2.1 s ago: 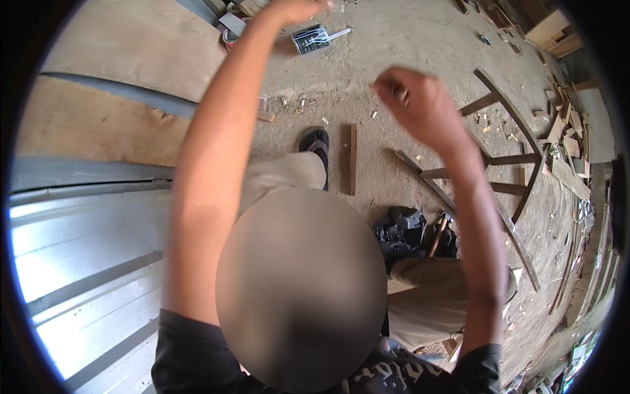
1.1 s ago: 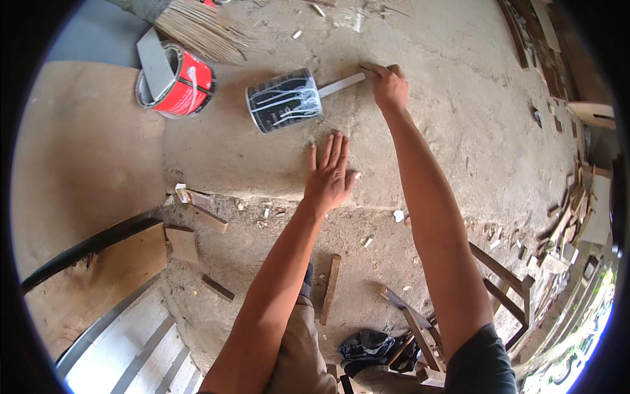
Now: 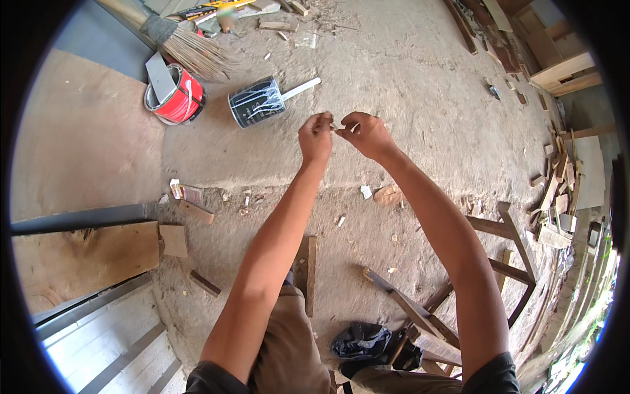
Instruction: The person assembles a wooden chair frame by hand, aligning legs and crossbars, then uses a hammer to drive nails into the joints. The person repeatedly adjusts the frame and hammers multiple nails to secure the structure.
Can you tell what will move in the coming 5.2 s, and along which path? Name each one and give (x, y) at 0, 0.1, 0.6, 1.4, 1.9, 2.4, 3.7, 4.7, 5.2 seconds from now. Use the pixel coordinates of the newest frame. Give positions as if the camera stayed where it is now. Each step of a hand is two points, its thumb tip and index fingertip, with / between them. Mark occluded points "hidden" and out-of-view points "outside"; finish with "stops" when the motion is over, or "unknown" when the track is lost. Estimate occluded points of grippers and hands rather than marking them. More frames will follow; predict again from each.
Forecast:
small metal nail: (335, 128) (326, 115) hidden hidden hidden hidden hidden (426, 338) (444, 355)
long metal nail: hidden hidden (346, 29) (361, 66) (355, 101) (560, 274) outside hidden hidden
left hand: (328, 113)/(331, 115) (322, 108)/(324, 112) (327, 118)/(326, 113) (329, 117)/(328, 112) (314, 117)/(310, 116) (518, 234)/(515, 206) (434, 325)/(437, 325) (425, 340)/(431, 329) (441, 358)/(446, 349)
right hand: (344, 131)/(347, 124) (349, 128)/(353, 119) (355, 52)/(359, 40) (368, 75)/(369, 70) (359, 114)/(358, 111) (528, 291)/(532, 252) (482, 387)/(506, 377) (402, 342)/(410, 331) (432, 368)/(445, 351)

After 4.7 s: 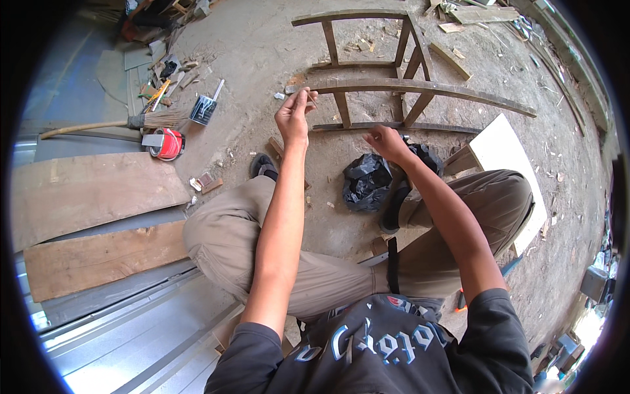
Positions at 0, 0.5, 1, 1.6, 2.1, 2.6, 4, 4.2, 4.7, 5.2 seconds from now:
claw hammer with wooden handle: (403, 163) (403, 163) (403, 163) (403, 163) (403, 163) (403, 163) (403, 163) (403, 163) (404, 158) (375, 133)
small metal nail: (312, 95) (340, 90) (335, 84) (347, 84) (357, 84) (351, 74) (334, 78) stops
left hand: (303, 93)/(306, 88) (332, 90)/(335, 86) (330, 102)/(330, 78) (340, 98)/(329, 76) (336, 100)/(330, 77) (337, 101)/(330, 78) (337, 82)/(335, 81) stops
right hand: (362, 138)/(367, 131) (349, 106)/(346, 91) (343, 87)/(337, 81) (342, 92)/(340, 82) (344, 85)/(346, 79) (342, 76)/(344, 70) (341, 78)/(339, 68) (397, 101)/(398, 105) (403, 168)/(411, 170) (393, 153)/(390, 173)

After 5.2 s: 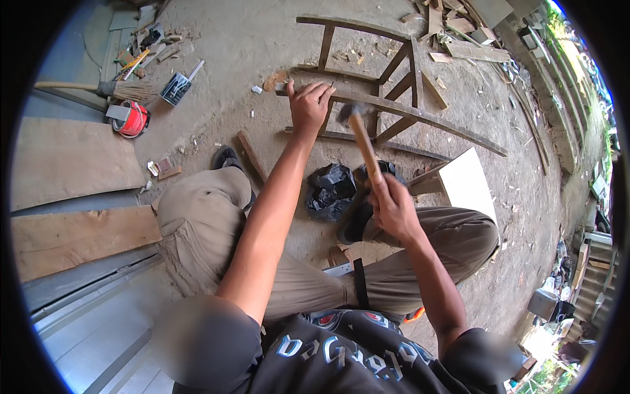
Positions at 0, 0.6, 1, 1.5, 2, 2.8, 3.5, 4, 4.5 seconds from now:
claw hammer with wooden handle: (366, 150) (352, 102) (357, 94) (362, 90) (374, 98) (364, 79) (361, 94) (372, 108) (360, 64)
left hand: (332, 89)/(328, 87) (334, 90)/(330, 88) (334, 89)/(330, 89) (334, 90)/(330, 90) (333, 94)/(327, 90) (335, 91)/(330, 87) (336, 92)/(331, 88) (319, 107)/(324, 85) (319, 107)/(318, 91)
right hand: (378, 172)/(368, 189) (368, 126)/(365, 135) (369, 124)/(365, 136) (367, 124)/(366, 135) (377, 126)/(370, 138) (370, 120)/(365, 133) (375, 123)/(370, 135) (381, 134)/(372, 149) (359, 102)/(375, 98)

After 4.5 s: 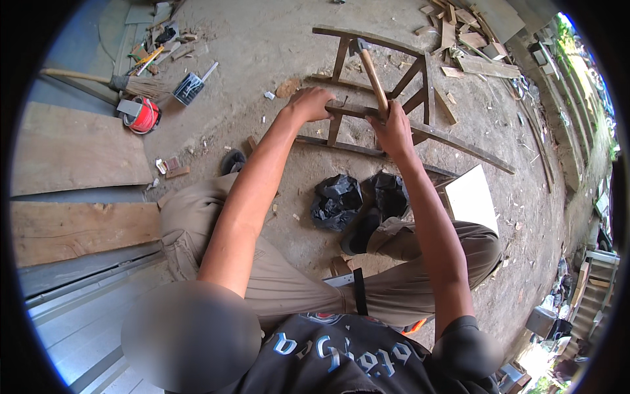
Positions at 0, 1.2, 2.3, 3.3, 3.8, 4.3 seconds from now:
claw hammer with wooden handle: (373, 79) (367, 80) (375, 116) (379, 116) (372, 124) (382, 107)
left hand: (330, 118)/(330, 103) (336, 119)/(337, 103) (317, 107)/(321, 109) (322, 111)/(325, 108) stops
right hand: (370, 116)/(387, 113) (369, 117)/(382, 110) (378, 148)/(380, 162) (383, 145)/(376, 166) (389, 151)/(385, 170) (379, 138)/(379, 157)

